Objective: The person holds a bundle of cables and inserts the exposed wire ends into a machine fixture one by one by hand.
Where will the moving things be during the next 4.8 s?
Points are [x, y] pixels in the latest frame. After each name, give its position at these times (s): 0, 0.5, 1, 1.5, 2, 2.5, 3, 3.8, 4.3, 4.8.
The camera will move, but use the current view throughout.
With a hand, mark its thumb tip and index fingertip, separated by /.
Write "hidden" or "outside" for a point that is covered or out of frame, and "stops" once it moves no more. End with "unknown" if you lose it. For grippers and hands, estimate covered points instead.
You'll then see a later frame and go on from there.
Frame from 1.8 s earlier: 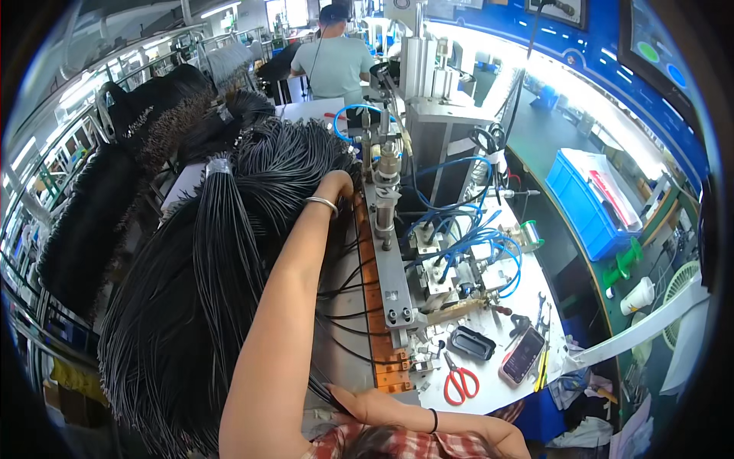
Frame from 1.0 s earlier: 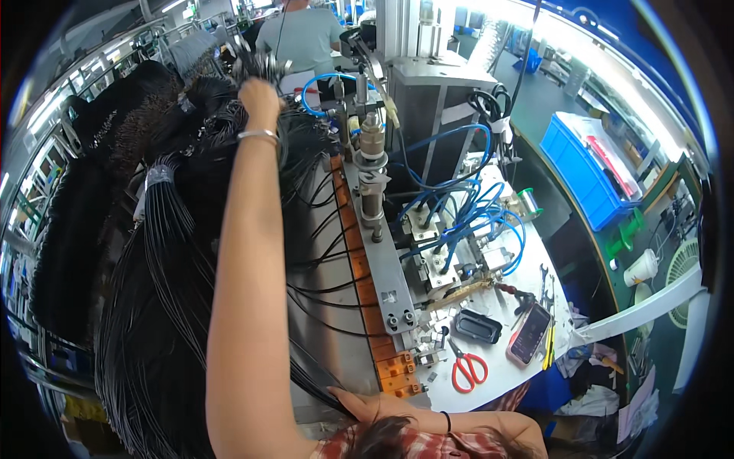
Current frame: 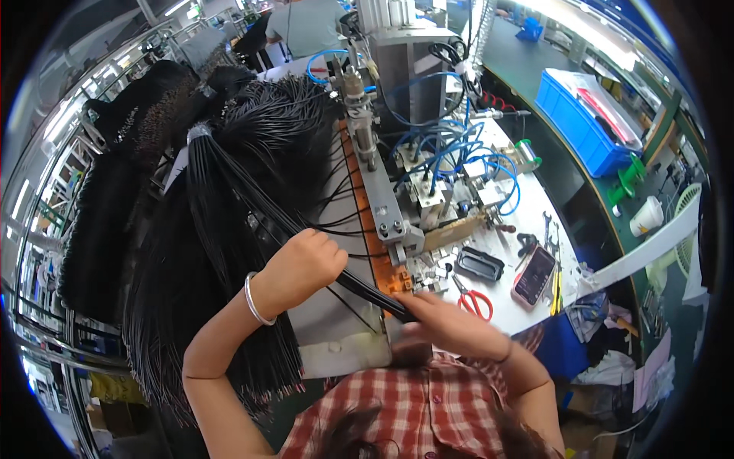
bundle of black cables with exposed wire ends: [287, 227] [280, 255] [314, 244] [310, 253] [310, 255] [316, 254] [317, 257] [313, 256] stops
left hand: [329, 268]/[329, 268] [320, 287]/[325, 283] [381, 286]/[393, 266] [374, 292]/[380, 280] [371, 300]/[381, 282] [382, 296]/[381, 295] [376, 299]/[381, 295] [379, 297]/[380, 291] [375, 301]/[378, 292] [379, 296]/[380, 293]
right hand: [403, 324]/[396, 295] [482, 383]/[486, 385] [433, 277]/[431, 271] [421, 277]/[420, 274] [420, 282]/[418, 276] [420, 281]/[421, 283] [417, 281]/[420, 287] [421, 284]/[422, 279] [416, 290]/[415, 289] [417, 280]/[419, 282]

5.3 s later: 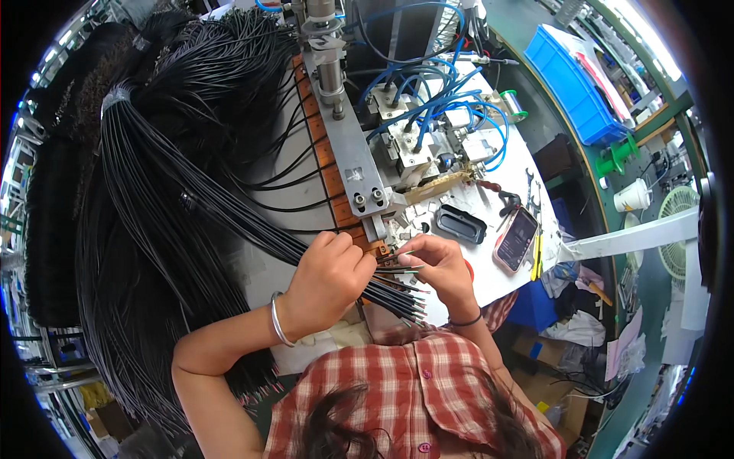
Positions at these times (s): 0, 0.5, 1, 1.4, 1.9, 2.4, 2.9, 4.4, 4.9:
right hand: [400, 256]/[398, 248] [403, 257]/[403, 254] [399, 250]/[402, 250] [396, 250]/[397, 248] [402, 249]/[399, 247] [405, 255]/[403, 254] [401, 252]/[402, 252] [404, 249]/[409, 246] [577, 440]/outside

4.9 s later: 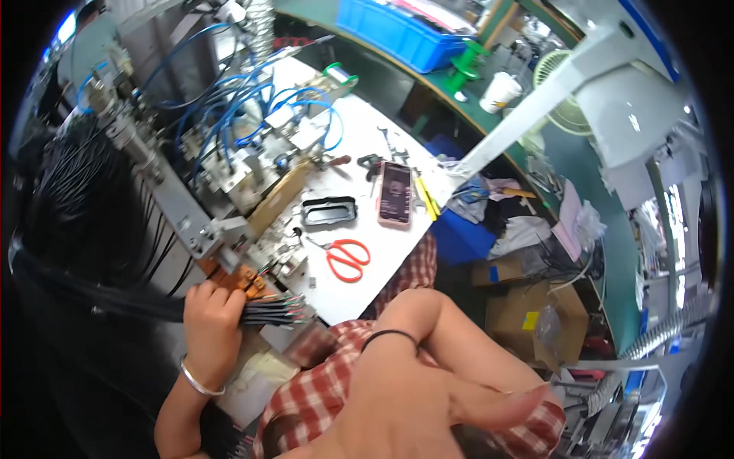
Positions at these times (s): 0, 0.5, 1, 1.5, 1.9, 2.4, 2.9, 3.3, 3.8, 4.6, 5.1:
left hand: [233, 311]/[238, 309] [227, 312]/[234, 305] [231, 321]/[234, 298] [236, 313]/[234, 286] [235, 318]/[235, 296] [235, 323]/[234, 301] [239, 319]/[236, 302] [236, 321]/[238, 297] [233, 326]/[235, 297] [240, 326]/[239, 306] [240, 320]/[240, 292]
right hand: [536, 371]/outside [521, 415]/outside [603, 368]/[629, 373] [303, 242]/[299, 235] [264, 272]/[258, 266] [269, 279]/[269, 276] [268, 267]/[273, 274] [269, 275]/[269, 272] [269, 275]/[265, 273] [266, 271]/[272, 279] [270, 279]/[266, 273]

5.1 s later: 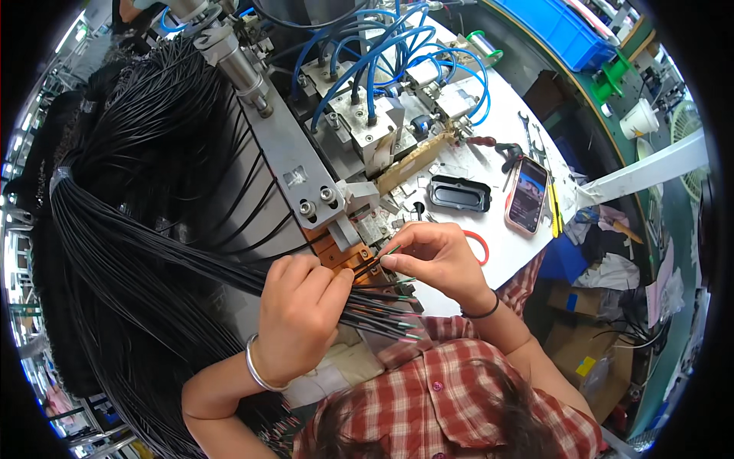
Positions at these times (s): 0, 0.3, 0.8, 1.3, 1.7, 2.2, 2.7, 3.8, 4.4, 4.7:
left hand: [334, 303]/[345, 272] [327, 311]/[342, 273] [331, 313]/[340, 285] [328, 304]/[336, 285] [324, 302]/[334, 277] [325, 310]/[338, 276] [332, 308]/[343, 285] [323, 291]/[329, 278] [319, 308]/[330, 287] [321, 310]/[335, 283]
right hand: [384, 263]/[381, 253] [386, 258]/[383, 253] [384, 263]/[385, 260] [374, 250]/[379, 255] [383, 247]/[385, 248] [383, 258]/[380, 253] [385, 262]/[389, 264] [383, 251]/[383, 244] [374, 290]/[366, 284] [380, 265]/[378, 263]

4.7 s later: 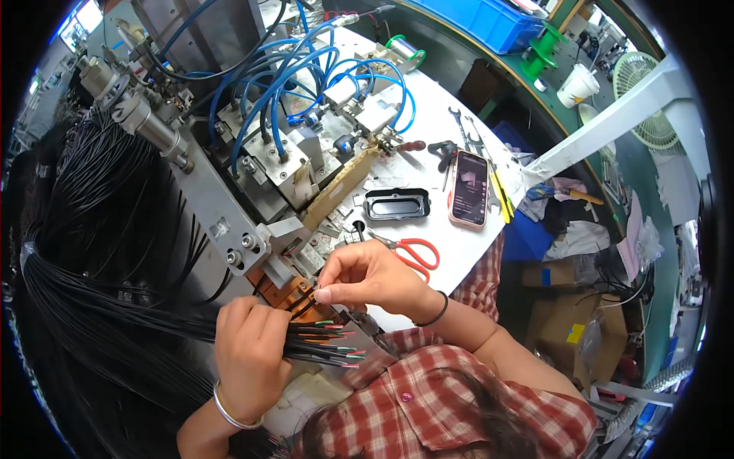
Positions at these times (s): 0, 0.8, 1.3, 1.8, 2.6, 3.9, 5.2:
left hand: [277, 346]/[283, 318] [277, 347]/[286, 322] [279, 341]/[291, 312] [279, 343]/[285, 306] [285, 342]/[290, 320] [285, 338]/[286, 311] [287, 333]/[290, 316]
right hand: [321, 294]/[320, 292] [319, 285]/[326, 288] [324, 277]/[323, 269] [323, 293]/[318, 287] [325, 284]/[330, 285] [317, 301]/[312, 292] [322, 281]/[331, 284]

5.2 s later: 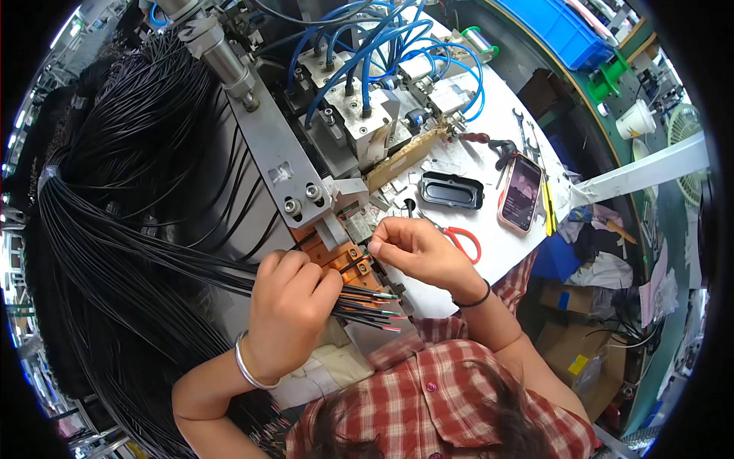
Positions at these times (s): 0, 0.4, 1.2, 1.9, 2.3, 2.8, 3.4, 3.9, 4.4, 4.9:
bundle of black cables with exposed wire ends: [218, 273] [213, 274] [219, 277] [202, 270] [190, 272] [206, 274] [211, 271] stops
left hand: [323, 298]/[331, 281] [321, 298]/[333, 271] [329, 302]/[334, 289] [295, 299]/[304, 285] [305, 306]/[314, 279] [308, 303]/[323, 266] [312, 306]/[324, 277] [320, 294]/[318, 293] [322, 295]/[326, 275] [321, 297]/[321, 292]
right hand: [368, 251]/[374, 255] [371, 260]/[368, 250] [374, 251]/[381, 255] [384, 254]/[388, 253] [487, 344]/[480, 340] [372, 245]/[369, 240] [375, 261]/[375, 258] [369, 241]/[377, 248] [375, 261]/[373, 251] [377, 266]/[375, 262]

